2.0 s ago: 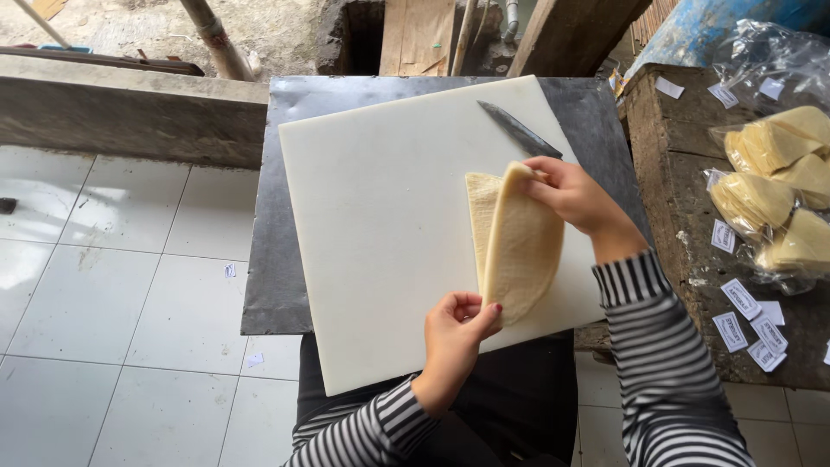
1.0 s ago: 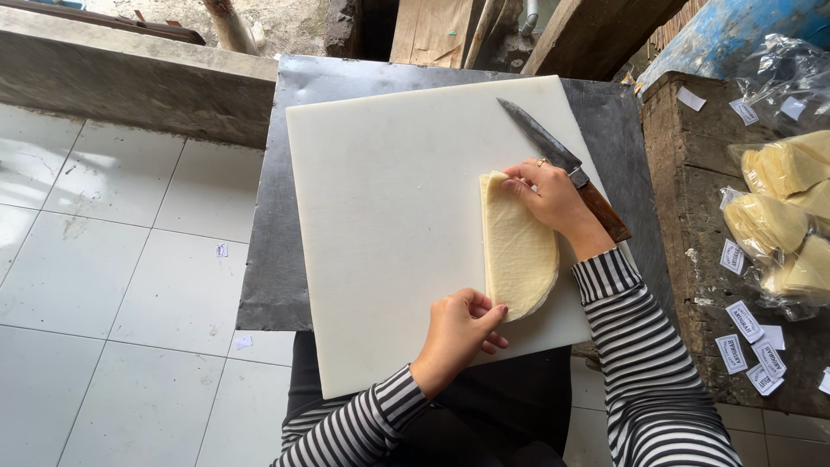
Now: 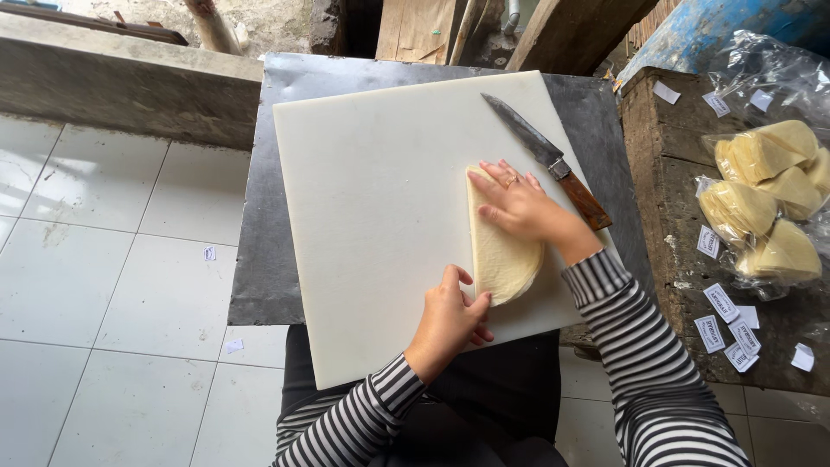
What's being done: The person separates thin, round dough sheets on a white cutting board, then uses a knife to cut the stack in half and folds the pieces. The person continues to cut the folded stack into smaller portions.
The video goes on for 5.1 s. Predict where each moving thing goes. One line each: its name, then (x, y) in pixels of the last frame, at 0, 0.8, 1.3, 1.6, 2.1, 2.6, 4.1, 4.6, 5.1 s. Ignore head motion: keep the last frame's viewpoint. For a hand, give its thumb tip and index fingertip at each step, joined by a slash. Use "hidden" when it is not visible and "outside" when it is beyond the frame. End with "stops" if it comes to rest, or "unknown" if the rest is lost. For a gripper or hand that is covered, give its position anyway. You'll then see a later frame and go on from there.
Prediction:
half-round stack of dough sheets: (503, 237) (500, 243) (498, 242) (503, 244) (524, 235) (475, 264) (480, 220) (473, 225) (473, 229)
left hand: (489, 294)/(473, 284) (490, 300)/(473, 289) (491, 298)/(474, 287) (502, 291)/(462, 252) (518, 257)/(514, 230) (432, 263)/(425, 252) (423, 214)/(413, 213) (455, 283)/(468, 228) (499, 244)/(491, 197)
right hand: (477, 210)/(471, 172) (483, 211)/(489, 182) (493, 205)/(490, 184) (504, 205)/(502, 180) (542, 217)/(552, 188) (531, 228)/(529, 217) (522, 203)/(535, 190) (456, 249)/(479, 198) (541, 197)/(560, 160)

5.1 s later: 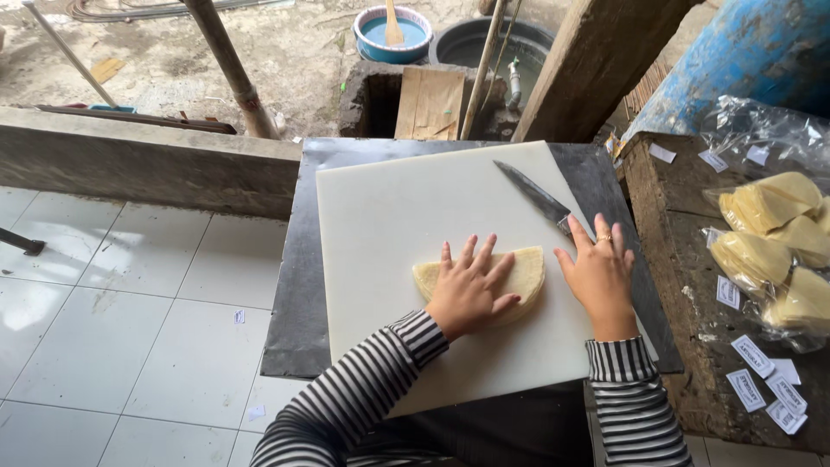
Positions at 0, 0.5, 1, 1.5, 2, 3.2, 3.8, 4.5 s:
knife with wooden handle: (556, 215) (565, 208) (607, 231) (611, 272) (604, 271) (612, 324) (533, 325) (535, 323)
white cutting board: (462, 270) (462, 270) (462, 261) (474, 248) (472, 249) (461, 278) (471, 263) (471, 263)
left hand: (518, 295)/(509, 252) (517, 292)/(502, 244) (405, 365)/(366, 321) (391, 297)/(367, 266) (530, 295)/(510, 251) (346, 358)/(306, 344) (509, 312)/(492, 274) (507, 312)/(492, 272)
right hand: (557, 251)/(573, 217) (578, 242)/(583, 214) (616, 267)/(634, 262) (617, 313)/(635, 315) (606, 314)/(627, 308) (615, 357)/(637, 345) (543, 378)/(544, 326) (566, 387)/(545, 331)

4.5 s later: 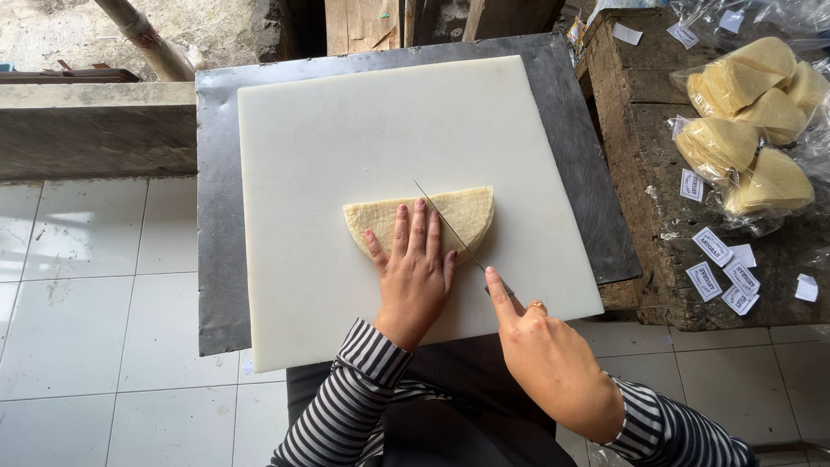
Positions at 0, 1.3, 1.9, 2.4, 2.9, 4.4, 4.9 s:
right hand: (517, 320)/(491, 266) (515, 320)/(497, 270) (498, 323)/(494, 274) (496, 323)/(497, 274) (495, 324)/(495, 275) (494, 324)/(494, 275) (502, 317)/(505, 270)

